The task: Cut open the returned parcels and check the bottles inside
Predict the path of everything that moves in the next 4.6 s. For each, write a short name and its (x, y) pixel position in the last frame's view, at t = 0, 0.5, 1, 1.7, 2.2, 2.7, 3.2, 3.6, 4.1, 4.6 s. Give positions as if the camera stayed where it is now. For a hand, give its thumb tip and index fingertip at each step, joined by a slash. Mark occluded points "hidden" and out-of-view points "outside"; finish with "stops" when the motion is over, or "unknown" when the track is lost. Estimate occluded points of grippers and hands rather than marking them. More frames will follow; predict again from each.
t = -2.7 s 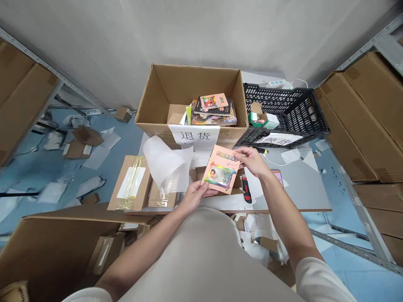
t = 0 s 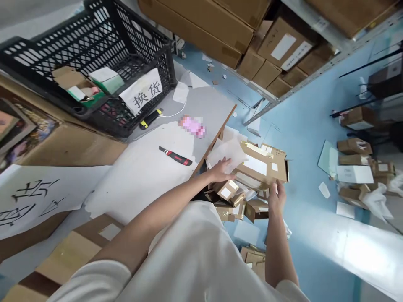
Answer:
small taped cardboard parcel: (85, 247) (85, 247) (77, 274) (123, 199) (134, 193) (129, 196) (137, 198) (141, 198) (133, 207) (140, 202)
left hand: (236, 179)/(234, 161) (152, 194)/(147, 185) outside/(107, 276) unknown
right hand: (274, 183)/(276, 178) (206, 168)/(205, 159) (53, 251)/(58, 236) (145, 183)/(144, 176) (159, 187)/(155, 168) (151, 180)/(153, 172) (152, 179)/(154, 174) (170, 186)/(161, 177) (151, 180)/(159, 181) (164, 180)/(160, 174)

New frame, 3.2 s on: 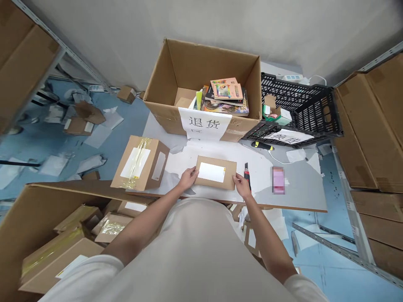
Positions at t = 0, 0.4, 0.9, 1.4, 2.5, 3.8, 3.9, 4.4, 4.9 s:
red and black utility knife: (247, 175) (247, 175) (247, 175) (247, 175) (247, 175) (247, 175) (247, 175) (247, 177) (233, 157)
left hand: (198, 172)/(198, 168) (196, 187)/(197, 175) (196, 174)/(197, 179) (192, 186)/(194, 175) (190, 177)/(191, 172) (199, 176)/(194, 179) (199, 176)/(194, 177) (198, 179)/(193, 168) (199, 183)/(209, 179)
right hand: (234, 176)/(232, 173) (230, 191)/(231, 179) (236, 177)/(233, 182) (235, 185)/(234, 178) (233, 184)/(231, 180) (233, 172)/(231, 177) (234, 172)/(231, 176) (242, 185)/(250, 179) (238, 171)/(236, 158)

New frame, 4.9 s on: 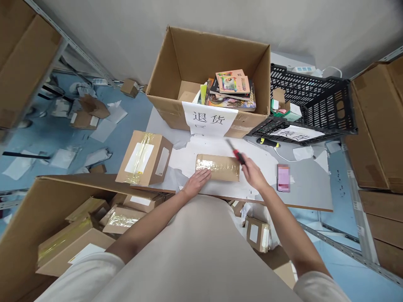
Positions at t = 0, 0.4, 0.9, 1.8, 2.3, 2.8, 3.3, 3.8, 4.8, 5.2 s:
small taped cardboard parcel: (217, 168) (217, 167) (218, 169) (222, 168) (222, 168) (223, 171) (222, 170) (221, 160) (219, 167) (216, 168)
red and black utility knife: (237, 154) (216, 167) (226, 170) (254, 180) (251, 180) (255, 182) (252, 194) (248, 187) (238, 190) (250, 169)
left hand: (202, 180)/(212, 176) (202, 181)/(212, 177) (202, 181)/(212, 176) (213, 181)/(212, 157) (213, 183)/(213, 157) (214, 183)/(214, 157) (214, 181)/(214, 157) (219, 177)/(205, 157) (216, 151)/(214, 145) (203, 169)/(196, 157)
right hand: (242, 168)/(240, 156) (225, 171)/(210, 167) (239, 174)/(225, 169) (254, 187)/(254, 179) (251, 187)/(252, 179) (255, 188)/(251, 180) (248, 198)/(246, 188) (248, 189)/(246, 186) (238, 190)/(236, 190) (248, 172)/(248, 171)

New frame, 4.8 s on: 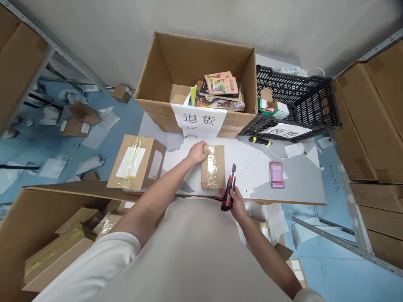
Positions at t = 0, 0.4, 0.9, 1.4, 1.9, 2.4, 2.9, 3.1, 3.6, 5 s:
red and black utility knife: (229, 188) (240, 167) (240, 185) (244, 180) (246, 186) (242, 184) (239, 187) (243, 192) (243, 186) (238, 172)
left hand: (209, 151)/(207, 145) (196, 169)/(189, 157) (208, 183)/(207, 156) (209, 178)/(206, 154) (209, 178)/(206, 154) (208, 180)/(206, 156) (207, 181)/(207, 157) (208, 181)/(207, 157) (204, 184)/(197, 155) (192, 172)/(189, 164)
right hand: (231, 188)/(230, 188) (241, 170)/(241, 169) (240, 183)/(238, 184) (244, 182)/(243, 183) (246, 188)/(246, 191) (243, 187)/(242, 187) (239, 187)/(238, 187) (242, 192)/(241, 191) (242, 189)/(243, 189) (236, 177)/(236, 173)

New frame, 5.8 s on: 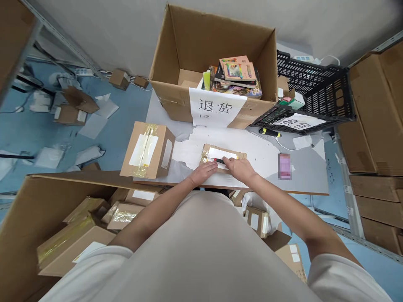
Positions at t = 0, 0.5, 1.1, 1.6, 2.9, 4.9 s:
red and black utility knife: (220, 161) (267, 178) (244, 168) (268, 173) (253, 177) (235, 164)
left hand: (215, 172)/(219, 171) (215, 170)/(218, 169) (217, 174)/(220, 171) (217, 172)/(220, 169) (218, 172)/(222, 147) (211, 174)/(207, 160)
right hand: (229, 165)/(226, 162) (281, 185)/(275, 181) (256, 174)/(247, 166) (273, 182)/(270, 171) (256, 181)/(252, 171) (233, 164)/(231, 163)

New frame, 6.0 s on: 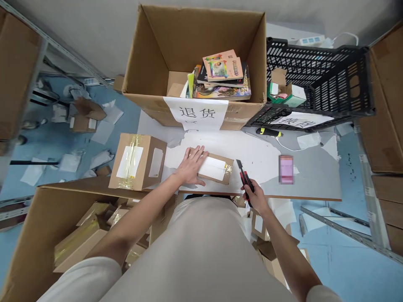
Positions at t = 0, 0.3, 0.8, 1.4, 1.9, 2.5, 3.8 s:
red and black utility knife: (246, 181) (241, 188) (241, 182) (237, 180) (235, 186) (234, 194) (235, 162)
left hand: (204, 182)/(208, 154) (209, 183)/(213, 153) (210, 181)/(213, 154) (212, 180)/(212, 155) (211, 181)/(212, 156) (211, 182)/(212, 156) (201, 181)/(211, 174)
right hand: (245, 184)/(244, 181) (242, 190)/(240, 186) (241, 189)/(239, 187) (237, 190)/(240, 189) (237, 198)/(239, 197) (236, 207)/(238, 206) (215, 164)/(209, 155)

